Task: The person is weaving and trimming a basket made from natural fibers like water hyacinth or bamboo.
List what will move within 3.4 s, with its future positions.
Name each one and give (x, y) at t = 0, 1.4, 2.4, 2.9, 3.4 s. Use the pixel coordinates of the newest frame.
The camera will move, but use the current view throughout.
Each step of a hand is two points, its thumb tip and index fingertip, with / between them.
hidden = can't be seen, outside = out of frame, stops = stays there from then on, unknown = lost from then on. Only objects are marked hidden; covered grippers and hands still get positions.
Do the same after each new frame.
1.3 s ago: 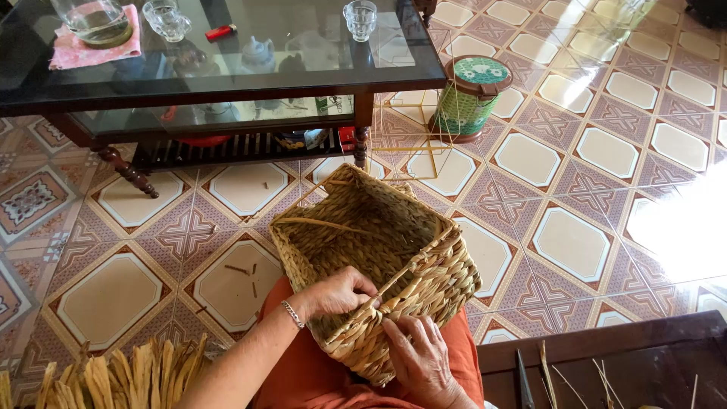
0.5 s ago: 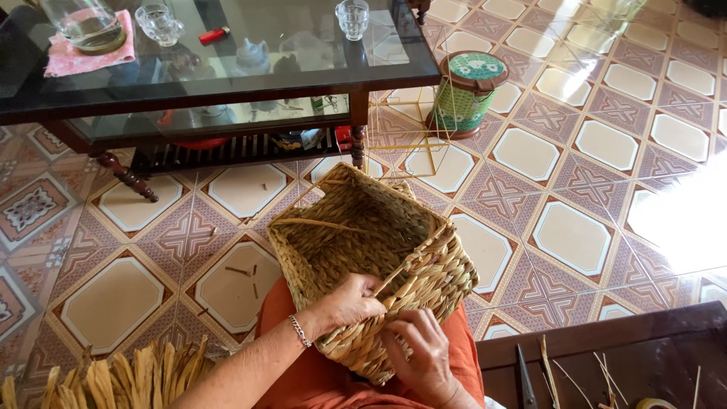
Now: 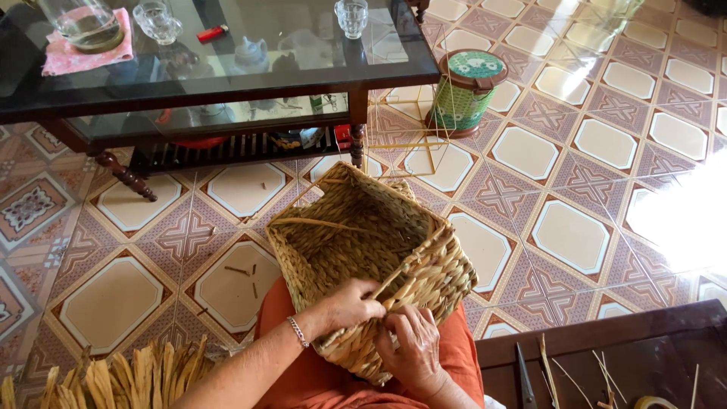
woven water hyacinth basket: (371, 267) (363, 271) (337, 284) (333, 277) (338, 254)
long dried fiber strand: (320, 224) (328, 227) (318, 215) (345, 224) (349, 177)
left hand: (383, 312)/(383, 307) (388, 302)/(380, 306) (401, 249)/(389, 253) (381, 282)/(363, 296) (376, 336)/(366, 333)
right hand: (382, 328)/(388, 327) (442, 301)/(464, 271) (427, 328)/(432, 311) unknown

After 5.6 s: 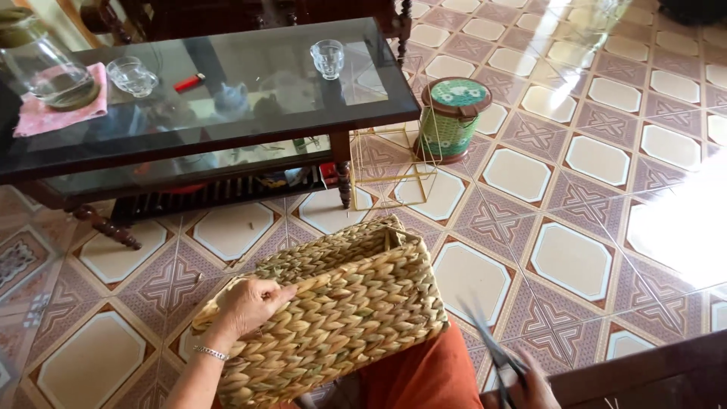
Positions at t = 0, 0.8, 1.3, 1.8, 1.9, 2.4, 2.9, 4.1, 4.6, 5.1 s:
woven water hyacinth basket: (327, 309) (320, 307) (323, 303) (316, 304) (316, 305) (318, 303) (335, 310) (368, 310) (346, 348) (315, 336)
large black scissors: (498, 354) (446, 304) (463, 332) (461, 337) (459, 334) (444, 332) (481, 293) hidden (547, 353) (539, 359)
long dried fiber strand: hidden hidden hidden hidden hidden hidden hidden (462, 286) (461, 311) (457, 293)
left hand: (294, 295)/(277, 311) (291, 294)/(277, 309) (308, 281)/(311, 274) (412, 287)/(409, 287) (408, 281)/(405, 285) (410, 284)/(404, 283) (268, 247)/(259, 249) outside/(204, 391) outside (467, 405)/(464, 381)
right hand: (484, 386)/(512, 336) (450, 331)/(457, 293) (464, 359)/(476, 320) (461, 365)/(473, 323) (460, 365)/(473, 322) (448, 356)/(453, 317) (475, 300)/(481, 283) unknown

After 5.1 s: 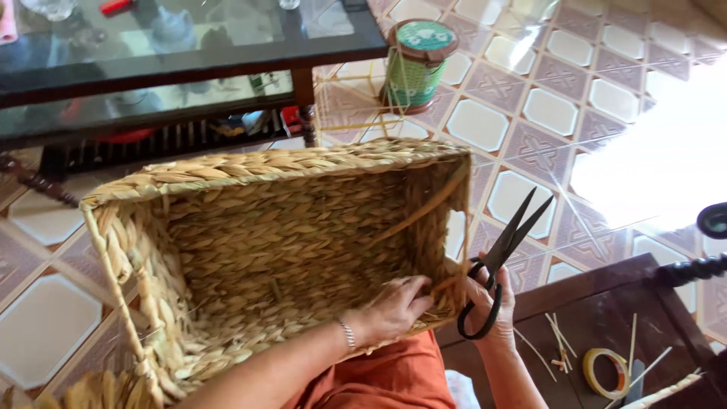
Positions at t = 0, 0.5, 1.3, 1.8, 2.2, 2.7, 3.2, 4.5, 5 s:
woven water hyacinth basket: (284, 261) (277, 254) (273, 254) (271, 261) (272, 259) (269, 260) (272, 262) (276, 263) (272, 256)
large black scissors: (492, 264) (497, 356) (496, 354) (504, 352) (497, 340) (490, 339) (513, 348) (519, 356) (510, 346)
long dried fiber strand: (420, 212) (407, 200) (402, 202) (408, 208) (405, 208) (405, 209) (407, 211) (417, 212) (405, 204)
left hand: (430, 306)/(427, 289) (432, 270)/(429, 274) (409, 282)/(421, 269) (413, 300)/(406, 298) (420, 292)/(409, 286) (413, 288)/(409, 282) (410, 314)/(415, 312) (444, 289)/(436, 286) (443, 270)/(436, 271)
right hand: (469, 282)/(484, 258) (540, 379)/(490, 353) (504, 367)/(492, 343) (511, 397)/(510, 334) (500, 375)/(502, 322) (491, 374)/(511, 342) (523, 385)/(521, 338) (538, 373)/(514, 349) (528, 370)/(506, 347)

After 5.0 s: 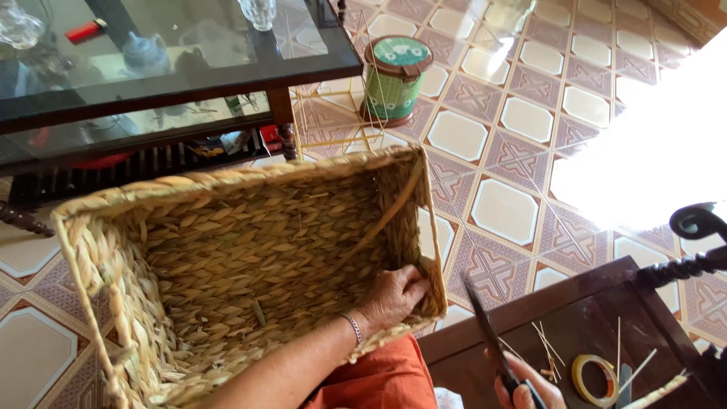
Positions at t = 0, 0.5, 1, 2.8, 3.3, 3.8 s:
woven water hyacinth basket: (256, 273) (262, 273) (285, 284) (313, 280) (298, 270) (306, 296)
large black scissors: (498, 354) (469, 265) (473, 282) hidden hidden (469, 273)
long dried fiber strand: (389, 216) (398, 219) (405, 233) (411, 233) (401, 225) (392, 262)
left hand: (428, 281)/(422, 282) (434, 295)/(425, 292) (440, 309)/(427, 309) (303, 216)/(301, 216) (257, 192)/(268, 166) (273, 236)/(271, 223)
right hand: (516, 379)/(494, 355) (450, 281)/(463, 257) (448, 300)/(463, 274) unknown

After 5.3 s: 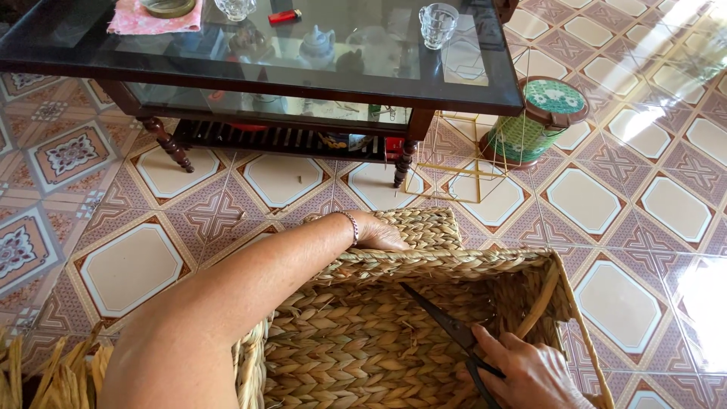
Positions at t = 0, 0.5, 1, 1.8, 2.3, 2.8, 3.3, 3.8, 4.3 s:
woven water hyacinth basket: (409, 335) (415, 332) (422, 329) (390, 312) (397, 307) (399, 305) (404, 309) (553, 399) outside
large black scissors: (463, 335) (448, 327) (452, 322) (627, 350) (601, 329) (586, 343) outside hidden hidden
long dried fiber strand: (538, 304) (535, 302) (536, 293) (478, 319) (493, 323) (491, 328) (472, 341) (476, 287) (484, 177)
left hand: (414, 250)/(401, 247) (416, 250)/(409, 250) (428, 244)/(409, 226) (511, 260)/(503, 264) (518, 266)/(515, 275) (516, 272)/(512, 283) (543, 290)/(524, 296) (511, 240)/(511, 249) (490, 216)/(453, 242)
right hand: (473, 371)/(476, 322) (459, 360)/(464, 312) (447, 354)/(460, 315) (647, 339)/(601, 359) (630, 314)/(577, 340) (608, 336)/(570, 358) outside unknown

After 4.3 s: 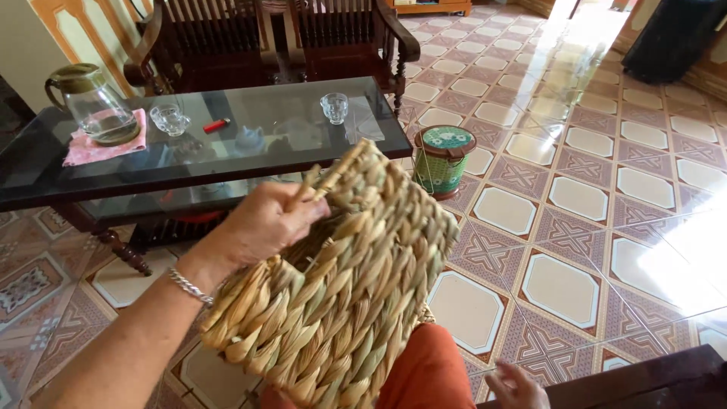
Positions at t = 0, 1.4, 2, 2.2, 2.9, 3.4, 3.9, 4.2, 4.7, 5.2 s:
woven water hyacinth basket: (335, 278) (354, 361) (354, 361) (354, 361) (354, 361) (354, 361) (374, 365) (387, 352) (382, 340) (391, 332)
long dried fiber strand: (309, 187) (307, 349) (397, 368) (389, 365) (451, 358) (513, 387) (492, 395) (487, 357) (440, 365) (442, 361)
left hand: (322, 211)/(306, 236) (247, 347)/(302, 335) outside/(329, 405) (378, 379)/(387, 368) outside outside (355, 362)/(347, 369) (369, 357)/(370, 350) (421, 355)/(411, 342) (418, 348)/(418, 346)
right hand: (497, 392)/(503, 363) (434, 403)/(421, 387) (422, 337)/(413, 320) (401, 353)/(399, 344) (500, 296)/(489, 299) (565, 318)/(546, 314) (491, 366)/(483, 358) (487, 366)/(484, 356) (453, 383)/(453, 362) (443, 368)/(450, 357)

